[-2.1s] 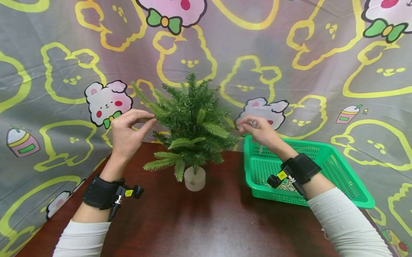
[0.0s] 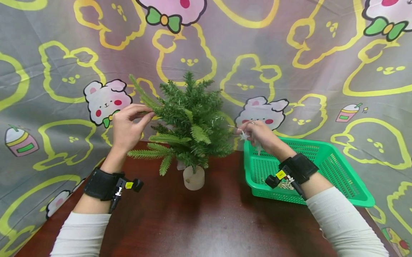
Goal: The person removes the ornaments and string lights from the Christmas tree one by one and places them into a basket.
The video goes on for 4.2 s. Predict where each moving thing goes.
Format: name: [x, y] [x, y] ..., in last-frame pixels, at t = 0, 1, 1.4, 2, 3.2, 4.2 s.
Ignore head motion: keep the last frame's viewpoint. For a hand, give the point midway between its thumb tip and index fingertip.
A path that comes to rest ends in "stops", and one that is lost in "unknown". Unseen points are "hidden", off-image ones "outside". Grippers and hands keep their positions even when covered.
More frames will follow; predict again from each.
left hand: [153, 111] [152, 110] [147, 106] [146, 115] [155, 132] [150, 123]

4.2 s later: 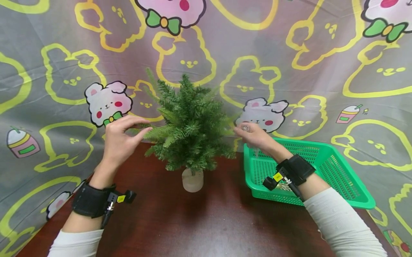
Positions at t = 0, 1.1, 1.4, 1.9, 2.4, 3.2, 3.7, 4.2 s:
left hand: [149, 125] [146, 120] [141, 115] [132, 114] [145, 123] [140, 119] [140, 117] [140, 114]

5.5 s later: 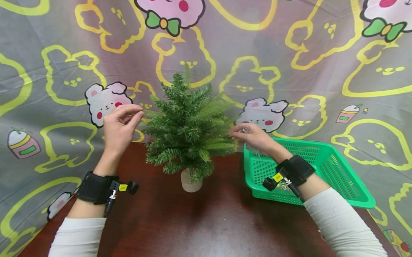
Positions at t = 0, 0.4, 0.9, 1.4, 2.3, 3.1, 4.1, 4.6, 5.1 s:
clear plastic ornament: [249, 142] [250, 141] [249, 141] [248, 141] [244, 151] [242, 153] [246, 154] [249, 154] [257, 151]
string lights with translucent battery box: hidden hidden hidden hidden [206, 172] [209, 173] [231, 175] [227, 170] [222, 164]
left hand: [141, 110] [141, 109] [137, 106] [158, 121] [149, 113] stops
right hand: [231, 134] [231, 134] [231, 134] [231, 134] [230, 144] [223, 149] [223, 145] [232, 146] [239, 139]

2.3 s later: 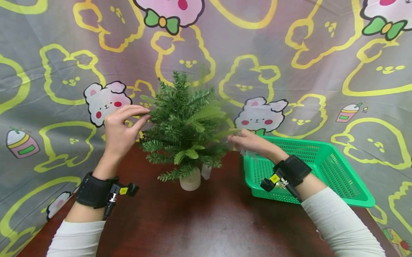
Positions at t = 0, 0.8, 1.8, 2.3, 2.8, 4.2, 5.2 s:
clear plastic ornament: [244, 150] [242, 152] [246, 153] [248, 154] [256, 150] [307, 143] [322, 162]
string lights with translucent battery box: [206, 171] [209, 173] [231, 174] [227, 169] [222, 164] [270, 157] [292, 171]
left hand: [148, 112] [148, 111] [148, 111] [148, 111] [149, 110] [133, 121] [144, 129]
right hand: [230, 143] [223, 148] [222, 144] [231, 145] [238, 138] [287, 128] [302, 146]

